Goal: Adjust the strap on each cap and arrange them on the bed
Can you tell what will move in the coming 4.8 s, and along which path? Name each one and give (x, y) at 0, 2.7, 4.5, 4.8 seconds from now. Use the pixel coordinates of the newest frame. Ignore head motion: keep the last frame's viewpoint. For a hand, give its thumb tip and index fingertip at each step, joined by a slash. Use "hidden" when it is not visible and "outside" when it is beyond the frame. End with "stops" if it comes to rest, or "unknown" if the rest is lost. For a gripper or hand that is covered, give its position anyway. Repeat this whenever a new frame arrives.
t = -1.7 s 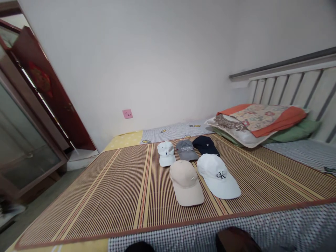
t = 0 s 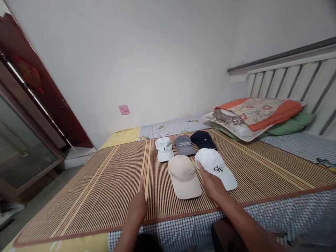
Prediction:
beige cap: (184, 175) (184, 175) (170, 178) (168, 173)
left hand: (139, 200)/(139, 178) (168, 201)/(168, 200) (158, 165)/(158, 162) (164, 165)/(166, 169)
right hand: (206, 179)/(198, 162) (207, 193)/(204, 192) (171, 163)/(168, 168) (168, 166)/(167, 162)

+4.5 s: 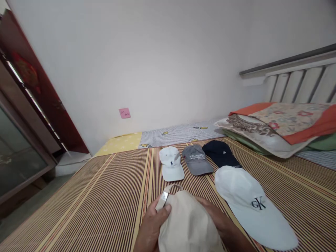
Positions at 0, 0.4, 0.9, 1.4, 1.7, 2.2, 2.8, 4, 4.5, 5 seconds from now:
beige cap: (188, 224) (189, 221) (193, 223) (202, 229) (205, 231) (185, 225) (167, 217) hidden hidden (108, 216)
white CK cap: (251, 203) (251, 203) (251, 203) (251, 203) (251, 203) (251, 203) (251, 203) (251, 203) (251, 203) (245, 197)
left hand: (170, 202)/(168, 190) (180, 205)/(182, 210) (190, 220)/(186, 220) (188, 215)/(191, 223) (185, 213)/(187, 207) (159, 199)/(162, 192) (133, 200)/(142, 189) unknown
right hand: (189, 197)/(184, 203) (191, 214)/(189, 204) (193, 213)/(193, 221) (200, 194)/(198, 207) (193, 202)/(191, 212) (198, 184)/(192, 183) (186, 204)/(179, 201) (201, 186)/(196, 186) (212, 179)/(209, 180) (235, 181)/(246, 173)

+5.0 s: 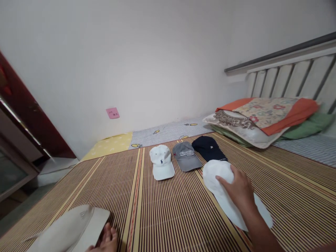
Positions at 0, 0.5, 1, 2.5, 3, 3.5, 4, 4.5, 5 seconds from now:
white CK cap: (228, 189) (202, 192) (164, 211) (175, 228) (181, 236) (170, 225) (163, 218) (160, 191) (60, 234)
left hand: (100, 240)/(99, 231) (140, 209)/(143, 204) (145, 216)/(135, 188) unknown
right hand: (219, 174)/(229, 166) (208, 175)/(209, 177) (183, 193)/(188, 196) outside/(170, 247) (182, 213)/(177, 212) (190, 184)/(179, 184) (178, 192)/(170, 186) (197, 173)/(193, 168) (180, 191)/(178, 192)

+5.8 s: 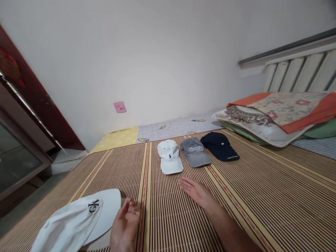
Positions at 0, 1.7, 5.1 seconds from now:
white polo-logo cap: (170, 155) (182, 217) (213, 201)
left hand: (131, 205)/(127, 199) (164, 201)/(162, 206) (196, 223)/(201, 211)
right hand: (185, 177)/(182, 178) (196, 186)/(191, 183) (226, 178)/(221, 168)

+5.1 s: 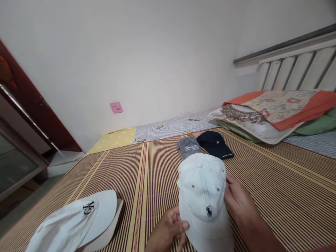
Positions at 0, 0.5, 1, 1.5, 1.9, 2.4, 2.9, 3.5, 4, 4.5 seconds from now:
white polo-logo cap: (204, 200) (121, 183) (118, 183) stops
gray lettered cap: (188, 146) (188, 146) (188, 146) (189, 151) (176, 173) (166, 218) (185, 244) (184, 242) (186, 241) (190, 245)
left hand: (189, 221)/(194, 209) (133, 200)/(129, 196) (154, 202)/(154, 200) (160, 202)/(162, 200) (153, 195)/(161, 194) (155, 206)/(155, 193) (173, 225)/(175, 193) (170, 204)/(178, 198) (180, 216)/(180, 210) (182, 213)/(181, 215)
right hand: (217, 176)/(213, 166) (205, 173)/(202, 173) (204, 174)/(202, 172) (196, 155)/(195, 156) (197, 181)/(205, 184) (206, 251)/(194, 238) (194, 204)/(187, 204) (190, 205)/(183, 200) (193, 204)/(183, 202) (190, 211)/(180, 211)

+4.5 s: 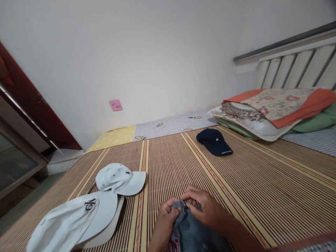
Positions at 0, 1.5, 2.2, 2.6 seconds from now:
gray lettered cap: (193, 231) (195, 237) (198, 238) (196, 236)
left hand: (182, 206)/(182, 208) (184, 207)/(180, 215) (185, 212)/(190, 216) (180, 203)/(186, 210)
right hand: (190, 204)/(181, 205) (192, 212)/(185, 211) (195, 220)/(197, 211) (193, 213)/(188, 209)

